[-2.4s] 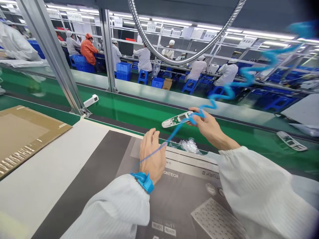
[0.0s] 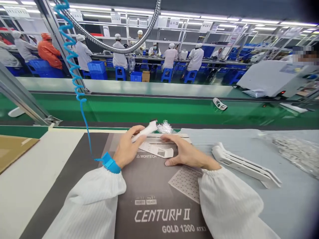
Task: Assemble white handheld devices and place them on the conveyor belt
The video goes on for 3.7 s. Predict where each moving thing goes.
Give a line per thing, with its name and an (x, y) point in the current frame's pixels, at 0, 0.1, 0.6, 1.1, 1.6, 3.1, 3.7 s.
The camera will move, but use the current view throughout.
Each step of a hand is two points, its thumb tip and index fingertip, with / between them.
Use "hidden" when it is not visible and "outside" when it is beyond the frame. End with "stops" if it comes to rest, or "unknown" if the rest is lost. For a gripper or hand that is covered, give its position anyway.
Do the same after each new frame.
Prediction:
white handheld device body with circuit board and black tip: (146, 131) (155, 141) (156, 140) (169, 147) (149, 140) (108, 108) (102, 109)
white plastic cover shell: (157, 151) (156, 148) (154, 144) hidden hidden hidden hidden
left hand: (145, 136)/(145, 130) (149, 144)/(150, 137) (151, 145)/(150, 139) (167, 155)/(157, 149) (161, 142)/(158, 133) (110, 114)/(106, 109) (136, 138)/(137, 138)
right hand: (163, 159)/(160, 137) (163, 156)/(161, 139) (161, 142)/(163, 131) (176, 128)/(169, 136) (160, 132)/(155, 135) (162, 132)/(165, 128) (158, 140)/(161, 129)

